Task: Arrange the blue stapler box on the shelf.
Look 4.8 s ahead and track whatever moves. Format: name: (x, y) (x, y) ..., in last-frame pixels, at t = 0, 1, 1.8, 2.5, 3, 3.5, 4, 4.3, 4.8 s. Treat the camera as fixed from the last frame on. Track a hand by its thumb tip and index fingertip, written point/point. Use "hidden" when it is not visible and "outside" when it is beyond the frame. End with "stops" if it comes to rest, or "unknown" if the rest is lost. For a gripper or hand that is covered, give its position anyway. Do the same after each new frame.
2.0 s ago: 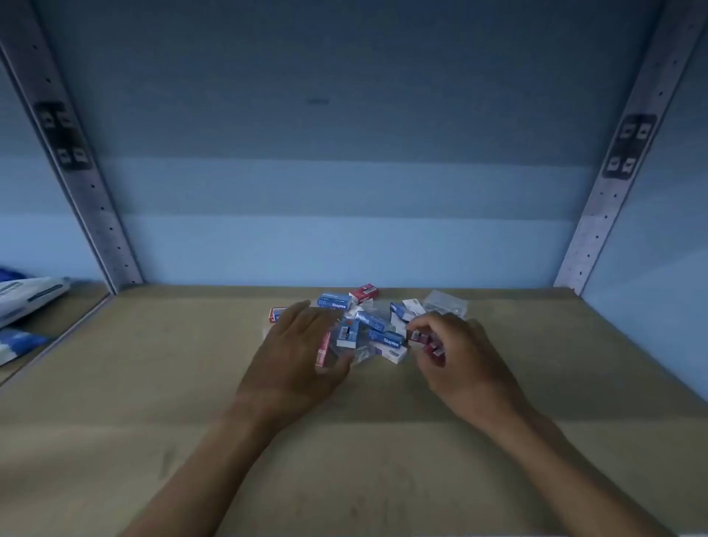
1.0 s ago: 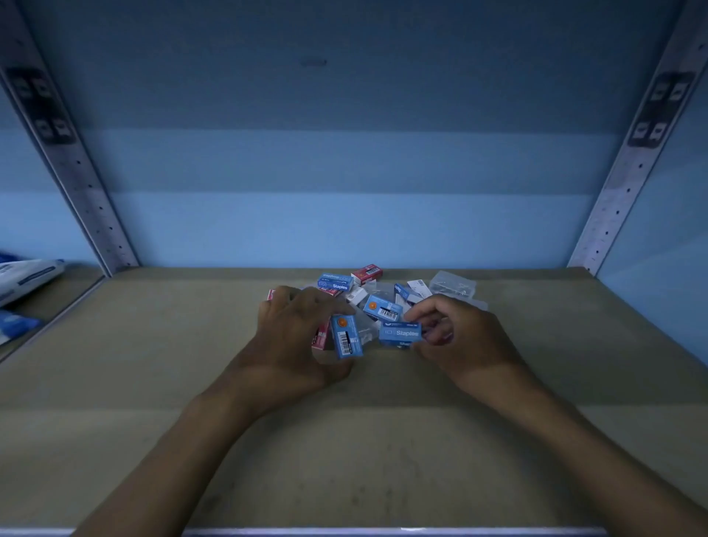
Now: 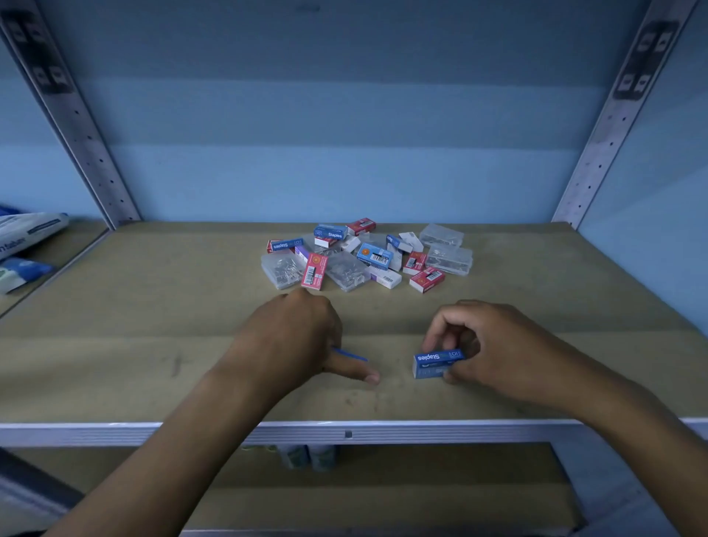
blue staples box: (350, 355) (352, 360) (491, 355) (562, 373) (568, 378) (546, 373) stops
blue staples box: (438, 363) (433, 365) (544, 356) (605, 375) (610, 376) (620, 369) stops
blue staples box: (330, 231) (330, 231) (330, 231) (330, 231) (330, 231) (330, 231) (330, 231) (330, 231) (345, 229)
left hand: (381, 378)/(321, 350) (353, 367)/(360, 343) (496, 357)/(491, 343) (566, 375)/(562, 363) (578, 372)/(560, 349) (365, 270)/(362, 253) (326, 246)/(312, 217) (340, 238)/(337, 214) (334, 228)/(338, 229)
right hand: (447, 379)/(431, 353) (436, 364)/(428, 351) (553, 361)/(545, 348) (617, 378)/(601, 360) (614, 362)/(605, 347) (433, 268)/(424, 258) (383, 265)/(374, 237) (387, 268)/(373, 248) (395, 263)/(384, 251)

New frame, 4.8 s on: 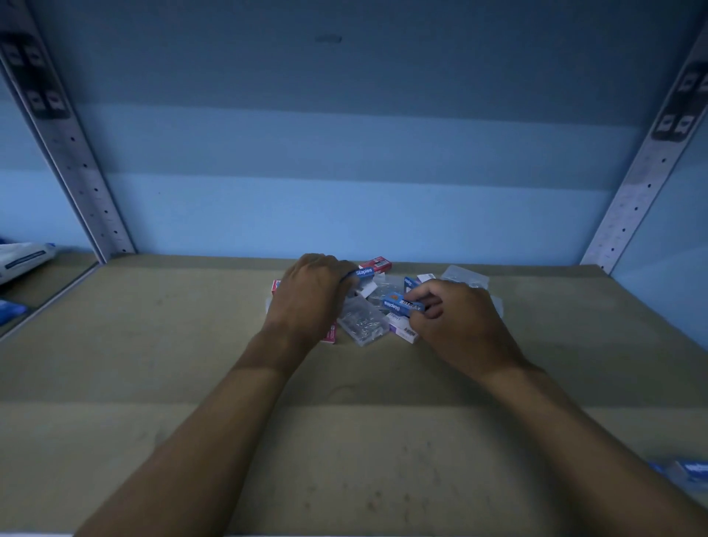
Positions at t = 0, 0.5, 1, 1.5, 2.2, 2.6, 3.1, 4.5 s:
blue staples box: (362, 273) (364, 317) (377, 425) (375, 452) (380, 450) (380, 433) (362, 442) (505, 389)
blue staples box: (403, 306) (429, 351) (461, 443) (465, 462) (466, 468) (467, 468) (466, 472) (606, 421)
left hand: (350, 273)/(353, 272) (355, 312)/(360, 314) (377, 422)/(378, 416) (377, 468)/(379, 426) (404, 481)/(393, 430) (402, 454)/(417, 419) (369, 461)/(371, 440) (532, 410)/(528, 390)
right hand: (418, 314)/(406, 300) (451, 337)/(435, 343) (481, 410)/(461, 427) (489, 435)/(465, 440) (468, 459)/(455, 445) (467, 456)/(454, 444) (469, 457)/(457, 450) (605, 410)/(591, 399)

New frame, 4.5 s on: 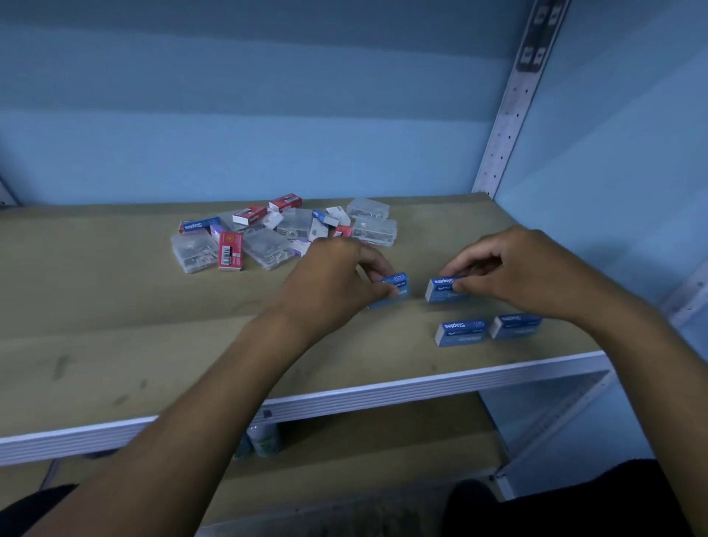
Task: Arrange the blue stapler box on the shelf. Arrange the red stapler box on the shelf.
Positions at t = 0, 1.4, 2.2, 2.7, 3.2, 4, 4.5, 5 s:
blue staples box: (391, 288) (449, 310) stops
blue staples box: (446, 289) (500, 298) stops
red staples box: (230, 250) (230, 250) (230, 252) (230, 253) (228, 258) (264, 328) (247, 324) (250, 322)
red staples box: (348, 251) (348, 251) (348, 251) (347, 255) (333, 257) (341, 315) stops
left hand: (396, 291)/(395, 277) (443, 284)/(436, 283) (281, 271)/(274, 242) (225, 262)/(236, 226) (243, 260)/(242, 248) (274, 301)/(248, 320) (256, 281)/(252, 287) (257, 322)/(265, 310)
right hand: (453, 286)/(442, 278) (484, 268)/(475, 264) (355, 258)/(333, 247) (360, 269)/(328, 252) (333, 259)/(328, 254) (345, 301)/(328, 304) (348, 288)/(331, 286) (343, 311)/(332, 304)

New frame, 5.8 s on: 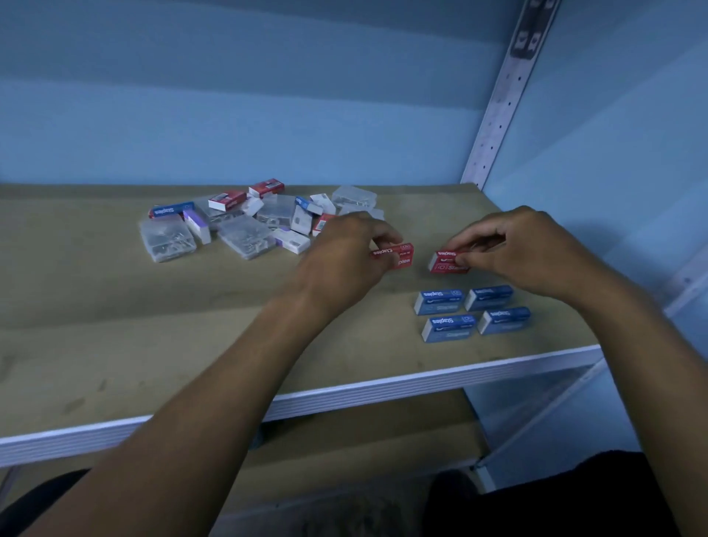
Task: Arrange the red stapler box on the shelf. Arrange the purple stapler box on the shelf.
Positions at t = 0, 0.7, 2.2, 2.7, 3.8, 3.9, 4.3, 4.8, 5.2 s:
blue staples box: (439, 301) (439, 301) hidden (440, 314) (435, 297) (435, 298) (437, 302) (420, 298) (420, 298)
red staples box: (394, 256) (382, 278) (331, 338) stops
red staples box: (448, 261) (430, 266) (396, 335) stops
left hand: (394, 253)/(400, 239) (384, 279)/(389, 266) (334, 343)/(345, 324) (349, 327)/(350, 307) (338, 307)/(336, 302) (336, 305)/(334, 300) (327, 299)/(326, 296) (265, 280)/(268, 257) (225, 251)/(210, 204)
right hand: (455, 261)/(445, 247) (438, 265)/(428, 253) (398, 319)/(388, 313) (449, 293)/(433, 303) (435, 292)/(418, 288) (436, 290)/(418, 288) (436, 293)/(417, 290) (371, 264)/(349, 248) (306, 253)/(292, 228)

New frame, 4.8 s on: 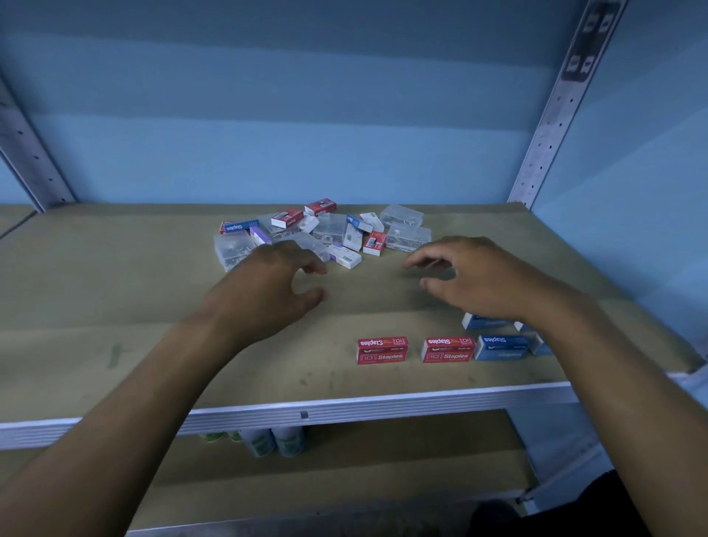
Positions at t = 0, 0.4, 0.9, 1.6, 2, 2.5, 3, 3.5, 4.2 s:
purple and white staples box: (260, 236) (263, 243) (267, 251) (287, 281) (296, 304) (298, 324) (289, 327) (292, 331) (255, 345)
purple and white staples box: (344, 256) (344, 256) (353, 267) (367, 279) (367, 308) (367, 309) (364, 310) (365, 310) (325, 342)
left hand: (323, 292)/(325, 271) (286, 264)/(274, 222) (265, 253)/(273, 242) (288, 272)/(296, 264) (295, 305)/(301, 296) (290, 334)/(299, 315) (288, 326)/(283, 312) (293, 335)/(289, 325) (254, 348)/(253, 336)
right hand: (421, 281)/(400, 265) (358, 269)/(345, 245) (350, 273)/(356, 267) (372, 266)/(363, 269) (370, 302)/(359, 297) (373, 306)/(362, 298) (370, 311)/(361, 303) (369, 308)/(360, 301) (325, 339)/(318, 330)

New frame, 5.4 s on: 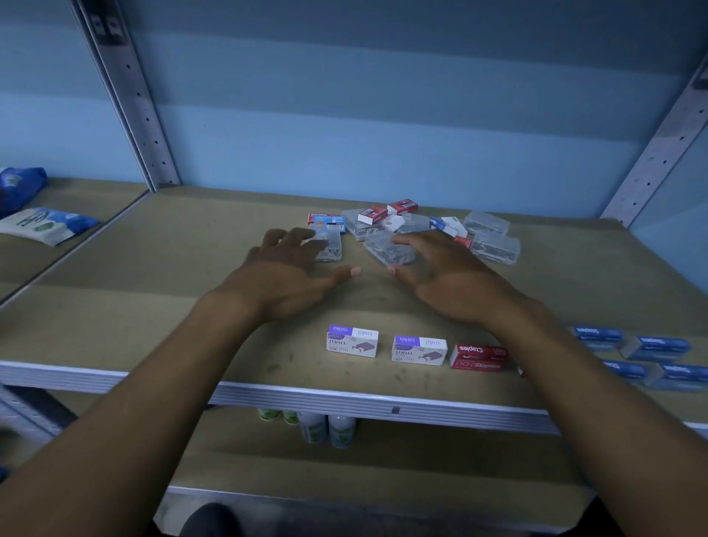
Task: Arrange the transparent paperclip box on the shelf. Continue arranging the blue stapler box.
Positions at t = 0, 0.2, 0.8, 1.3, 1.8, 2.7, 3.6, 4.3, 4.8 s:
transparent paperclip box: (327, 244) (327, 244) (338, 264) (328, 265) (335, 256) (314, 274) (179, 324) (170, 312) (170, 312)
transparent paperclip box: (388, 248) (389, 250) (402, 269) (420, 278) (419, 277) (403, 276) (280, 325) stops
left hand: (358, 271)/(331, 242) (363, 263)/(332, 235) (381, 274)/(349, 261) (321, 282)/(334, 250) (325, 241)/(333, 242) (307, 268)/(320, 250) (185, 311)/(211, 288) (253, 262)/(263, 240) (343, 256)/(339, 224)
right hand: (388, 263)/(391, 238) (394, 260)/(388, 238) (403, 280)/(412, 271) (443, 257)/(434, 272) (427, 270)/(426, 262) (407, 275)/(410, 263) (285, 327)/(287, 310) (314, 281)/(316, 274) (417, 254)/(414, 243)

